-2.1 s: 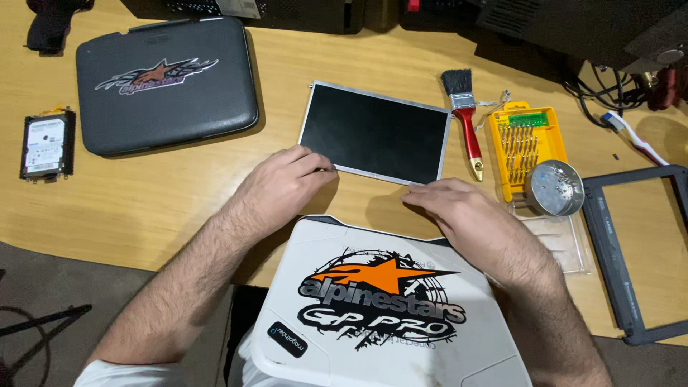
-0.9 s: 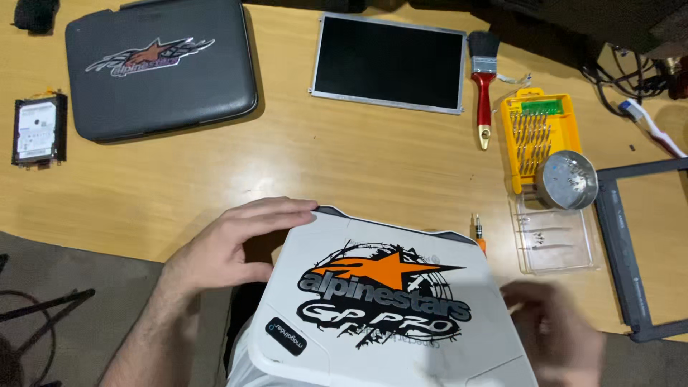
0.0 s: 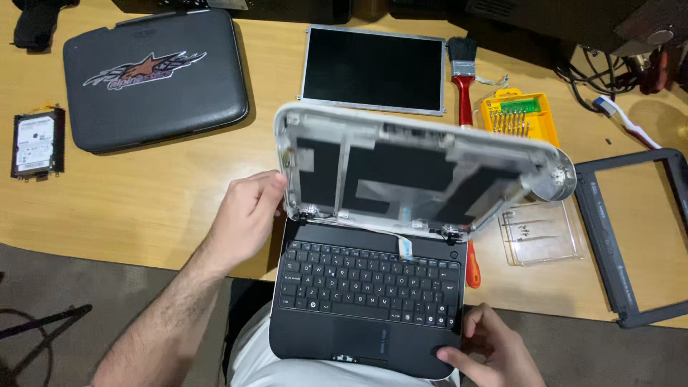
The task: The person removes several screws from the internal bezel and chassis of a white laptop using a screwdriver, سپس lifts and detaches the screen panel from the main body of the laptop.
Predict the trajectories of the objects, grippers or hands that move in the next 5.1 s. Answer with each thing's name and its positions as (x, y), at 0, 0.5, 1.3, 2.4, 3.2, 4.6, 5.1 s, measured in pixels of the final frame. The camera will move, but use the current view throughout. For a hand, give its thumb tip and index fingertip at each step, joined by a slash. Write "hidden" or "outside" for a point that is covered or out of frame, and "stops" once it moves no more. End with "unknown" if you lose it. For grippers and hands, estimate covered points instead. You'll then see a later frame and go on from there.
white-lidded laptop with black keyboard: (378, 239) (376, 234) (366, 146) (400, 121) stops
dark-lidded laptop with white interior: (156, 81) (156, 81) (156, 81) (156, 81) (156, 81) (195, 197) (195, 210)
red and orange screwdriver: (472, 263) (472, 263) (472, 263) (472, 263) (471, 257) outside (40, 329)
left hand: (282, 174)/(275, 213) (284, 185)/(285, 212) (286, 142)/(253, 105) (349, 235)/(319, 144) (333, 242)/(310, 184) (245, 264)/(231, 193) (207, 287)/(228, 211)
right hand: (440, 349)/(473, 338) (435, 376)/(452, 310) (427, 280)/(434, 250) (448, 245)/(461, 222) (468, 267)/(489, 238) (296, 270)/(302, 263) (316, 274)/(320, 257)

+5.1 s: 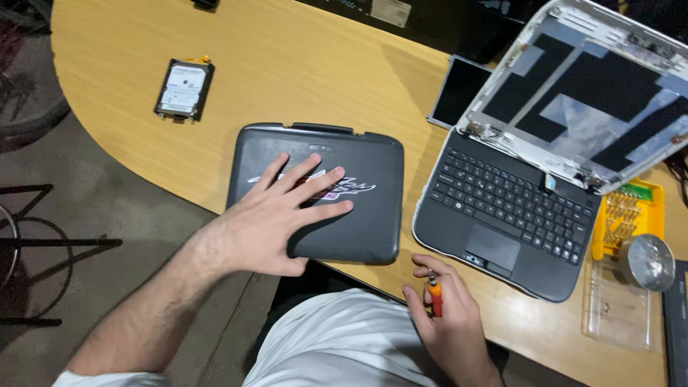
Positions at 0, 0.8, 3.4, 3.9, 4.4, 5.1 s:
silver-edged LCD panel: (458, 92) (458, 92) (355, 57) (340, 59) (341, 53) (341, 53)
white-lidded laptop with black keyboard: (529, 167) (530, 168) (534, 148) (527, 180) (522, 201) (524, 166)
red and orange screwdriver: (435, 295) (639, 299) hidden hidden (571, 279) (659, 267)
left hand: (301, 268)/(350, 205) (461, 190)/(462, 130) (303, 73)/(316, 9) (321, 102)/(307, 27) (348, 109)/(354, 70) (461, 107)/(453, 121)
right hand: (409, 288)/(417, 273) (531, 291)/(588, 281) unknown

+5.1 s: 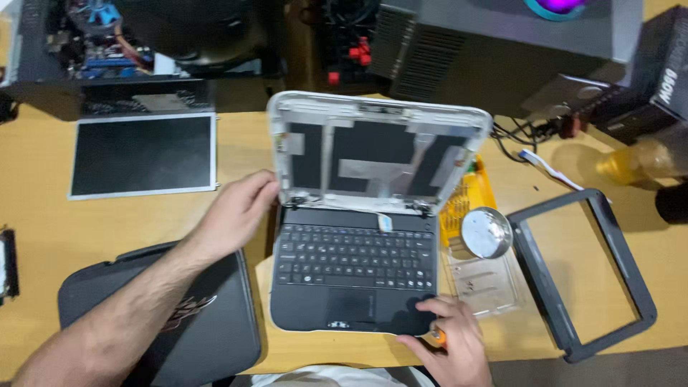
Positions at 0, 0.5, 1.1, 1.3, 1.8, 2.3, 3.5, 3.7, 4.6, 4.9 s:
white-lidded laptop with black keyboard: (360, 215) (338, 175) (349, 178) (340, 186) (345, 194) stops
dark-lidded laptop with white interior: (161, 317) (161, 317) (161, 317) (162, 334) (179, 364) outside (345, 377) (336, 345) (336, 335) (327, 347)
red and orange screwdriver: (436, 336) (407, 289) (419, 302) (416, 304) (323, 371) outside outside outside (458, 386) outside
left hand: (278, 185)/(282, 194) (250, 150)/(258, 163) (222, 238)/(219, 208) (161, 320)/(141, 260) (174, 362)/(153, 298) (252, 386)/(235, 321) outside (203, 339)/(269, 285) (243, 332)/(236, 286) (258, 351)/(226, 291)
right hand: (398, 337)/(435, 329) (386, 283)/(404, 290) (390, 293)/(405, 275) (386, 296)/(400, 280) outside/(290, 360) outside outside outside outside outside

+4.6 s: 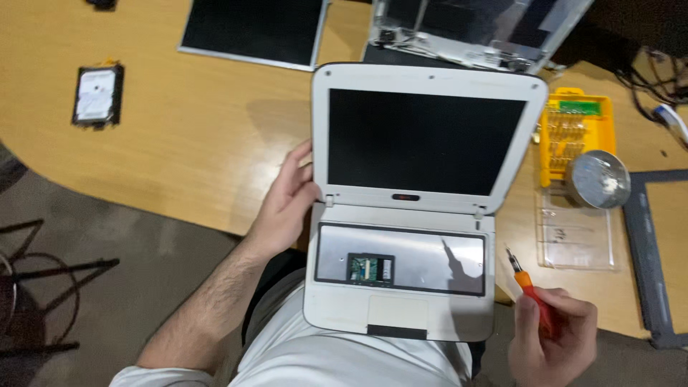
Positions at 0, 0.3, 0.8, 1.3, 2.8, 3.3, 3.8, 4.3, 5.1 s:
red and orange screwdriver: (531, 292) (438, 286) (346, 247) (340, 246) (335, 243) (338, 243) (340, 242) (339, 233) (340, 242)
left hand: (317, 186)/(318, 139) (330, 204)/(312, 135) (332, 210)/(314, 145) stops
right hand: (529, 295)/(537, 296) (423, 293)/(432, 275) (363, 266)/(356, 259) (353, 261)/(349, 250) (339, 274)/(327, 261) (336, 281)/(320, 271) (334, 282)/(335, 268) (342, 277)/(324, 268) (338, 288)/(329, 269)

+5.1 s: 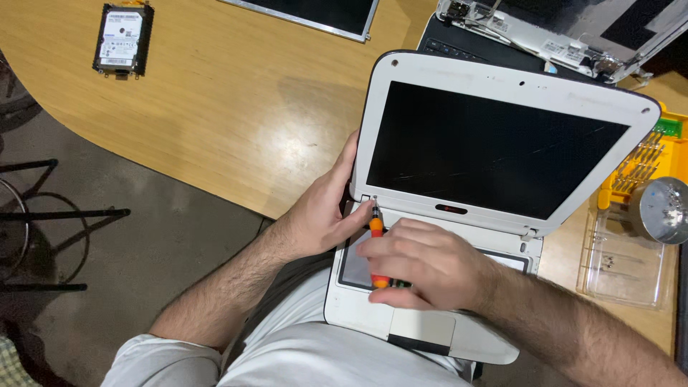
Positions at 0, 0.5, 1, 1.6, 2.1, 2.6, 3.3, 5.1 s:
left hand: (371, 203)/(363, 124) (370, 204)/(361, 126) (371, 205)/(361, 128) (371, 207)/(361, 131) (372, 206)/(362, 129) (373, 206)/(362, 129) (371, 203)/(362, 127) (387, 216)/(374, 211)

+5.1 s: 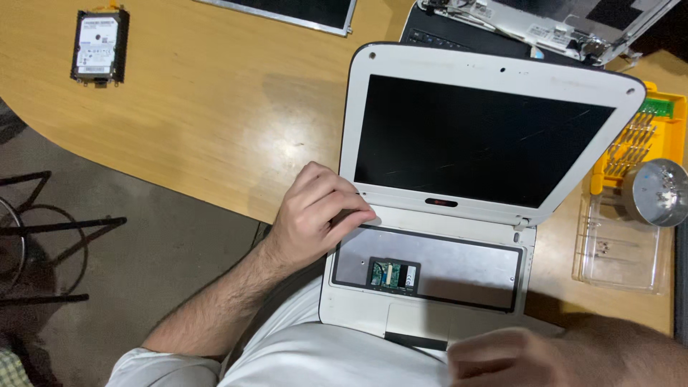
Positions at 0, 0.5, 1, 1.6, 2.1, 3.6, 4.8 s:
dark-lidded laptop with white interior: (440, 211) (440, 212) (447, 215) (445, 213) (445, 213) (428, 209) (419, 223)
red and orange screwdriver: hidden hidden hidden (425, 306) (471, 323) (614, 343) outside
left hand: (377, 211)/(364, 207) (377, 211)/(371, 207) (380, 215)/(369, 206) (401, 264)/(403, 262) (423, 284)/(424, 263) (347, 170)/(358, 132) (345, 150)/(359, 129)

